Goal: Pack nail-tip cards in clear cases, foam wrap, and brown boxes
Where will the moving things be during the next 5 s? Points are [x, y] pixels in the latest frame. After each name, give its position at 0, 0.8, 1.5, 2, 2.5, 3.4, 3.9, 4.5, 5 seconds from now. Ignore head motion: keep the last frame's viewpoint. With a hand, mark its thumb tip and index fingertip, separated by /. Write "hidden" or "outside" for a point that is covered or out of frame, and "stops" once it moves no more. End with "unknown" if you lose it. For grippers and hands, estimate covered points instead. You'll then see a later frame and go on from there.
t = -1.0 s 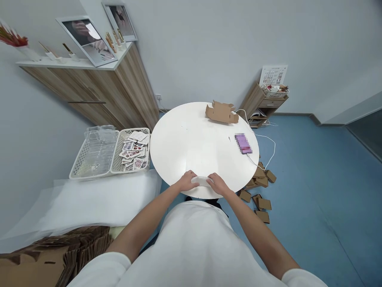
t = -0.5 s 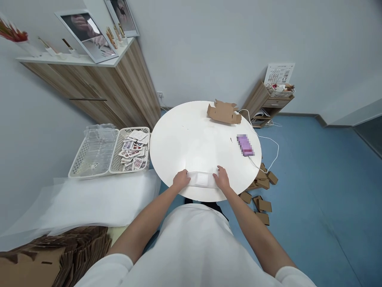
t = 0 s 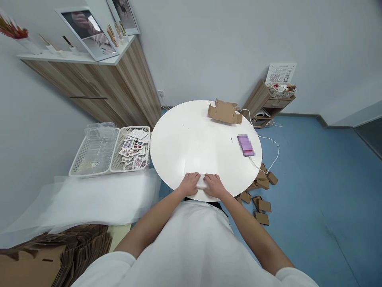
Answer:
white foam wrap bundle: [202, 181] [200, 178] [200, 184] [200, 173] [201, 174] [200, 176] [202, 177] [213, 170] [210, 169]
left hand: [196, 190]/[201, 179] [184, 177]/[184, 170] [196, 190]/[198, 185] [186, 173]/[186, 171] [194, 184]/[199, 172] [187, 174]/[186, 167] [193, 183]/[198, 177] [214, 187]/[217, 175] [204, 178]/[196, 172]
right hand: [205, 191]/[204, 183] [217, 177]/[218, 171] [204, 191]/[204, 184] [216, 172]/[216, 169] [206, 184]/[204, 174] [214, 178]/[217, 173] [212, 179]/[219, 176] [225, 171]/[225, 169] [220, 175]/[218, 168]

